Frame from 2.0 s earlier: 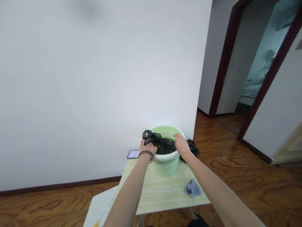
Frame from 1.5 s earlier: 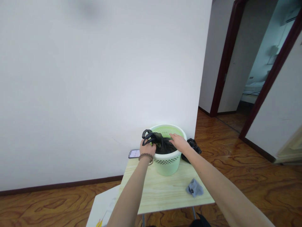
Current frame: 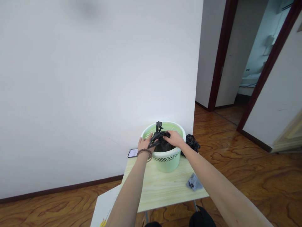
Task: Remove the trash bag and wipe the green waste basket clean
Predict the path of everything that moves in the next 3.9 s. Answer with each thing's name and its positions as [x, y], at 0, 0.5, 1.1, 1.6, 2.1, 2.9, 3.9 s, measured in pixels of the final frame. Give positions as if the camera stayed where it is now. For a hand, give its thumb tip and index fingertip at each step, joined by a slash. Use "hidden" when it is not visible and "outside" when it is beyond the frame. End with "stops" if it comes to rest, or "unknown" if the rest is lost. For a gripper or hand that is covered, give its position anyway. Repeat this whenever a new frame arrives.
filled black trash bag with handles: [163, 143] [165, 142] [165, 142] [166, 142] [168, 143] [164, 144] [163, 130]
left hand: [158, 140]/[153, 134] [157, 139]/[152, 137] [157, 139]/[153, 140] [161, 142]/[154, 132] [167, 142]/[158, 129] [156, 130]/[159, 138] [140, 102]/[146, 110]
right hand: [165, 137]/[165, 137] [172, 127]/[171, 129] [170, 128]/[169, 131] [174, 125]/[168, 133] [172, 126]/[170, 130] unknown

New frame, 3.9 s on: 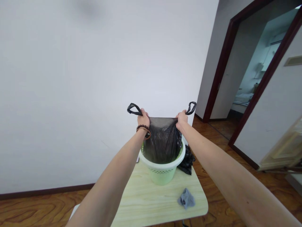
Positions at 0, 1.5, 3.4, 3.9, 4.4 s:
filled black trash bag with handles: [162, 140] [83, 207] [117, 206] [116, 214] [118, 214]
left hand: [142, 108]/[147, 117] [21, 134]/[30, 151] [97, 178]/[103, 179] [92, 182]/[95, 185] unknown
right hand: [185, 109]/[179, 114] [129, 125]/[125, 141] [130, 174]/[129, 170] [131, 181]/[133, 175] [135, 188]/[134, 191]

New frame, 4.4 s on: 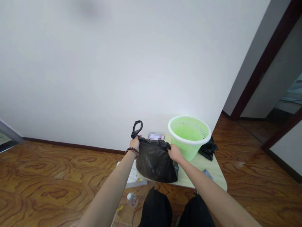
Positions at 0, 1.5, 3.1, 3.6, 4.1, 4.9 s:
filled black trash bag with handles: [156, 160] [153, 154] stops
right hand: [167, 149]/[166, 150] [167, 131]/[165, 134] [161, 139]/[163, 139] [165, 136]/[164, 135] [163, 135]/[163, 136] [149, 126]/[149, 129]

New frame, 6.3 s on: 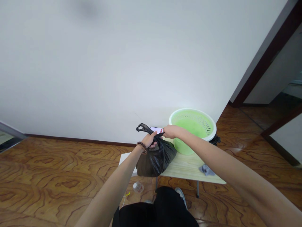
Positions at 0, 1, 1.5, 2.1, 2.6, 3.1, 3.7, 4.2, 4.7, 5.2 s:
left hand: [157, 131]/[160, 139] [155, 136]/[160, 134] [154, 137]/[152, 137] [155, 139]/[153, 140] [155, 137]/[155, 139] [145, 144]/[143, 147] [153, 150]/[153, 146] [142, 139]/[147, 141] unknown
right hand: [163, 136]/[165, 135] [169, 147]/[167, 148] [165, 136]/[163, 135] [158, 137]/[156, 137] [164, 132]/[164, 138] [175, 147]/[177, 153] [169, 162]/[168, 155] [163, 141]/[161, 146] [170, 143]/[170, 149] [166, 147]/[162, 147]

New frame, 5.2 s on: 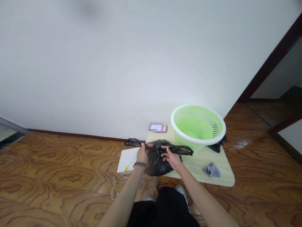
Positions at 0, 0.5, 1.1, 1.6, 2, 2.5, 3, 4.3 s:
filled black trash bag with handles: [158, 158] [159, 160] [159, 161] [159, 163] [161, 164] [160, 164] [158, 162] [160, 158]
left hand: [144, 143]/[148, 143] [147, 140]/[149, 145] [151, 144]/[152, 145] [154, 145]/[153, 145] [163, 154]/[162, 149] [162, 145]/[159, 153] [161, 144]/[161, 149] [160, 148]/[162, 146]
right hand: [167, 148]/[164, 148] [164, 145]/[161, 150] [166, 143]/[163, 145] [166, 144]/[164, 149] [160, 137]/[160, 142] [165, 153]/[166, 142] [165, 151]/[168, 160] [170, 152]/[170, 154]

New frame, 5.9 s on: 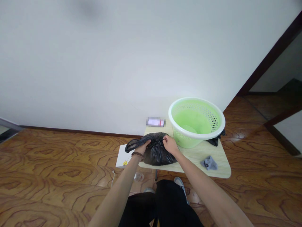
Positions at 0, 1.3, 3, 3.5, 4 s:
filled black trash bag with handles: [158, 151] [159, 153] [160, 157] stops
left hand: [150, 141]/[150, 142] [148, 143]/[147, 141] [158, 148]/[159, 144] [158, 139]/[155, 148] unknown
right hand: [165, 141]/[163, 141] [161, 141]/[162, 141] [160, 141]/[157, 141] [164, 142]/[164, 141] [162, 141]/[161, 150]

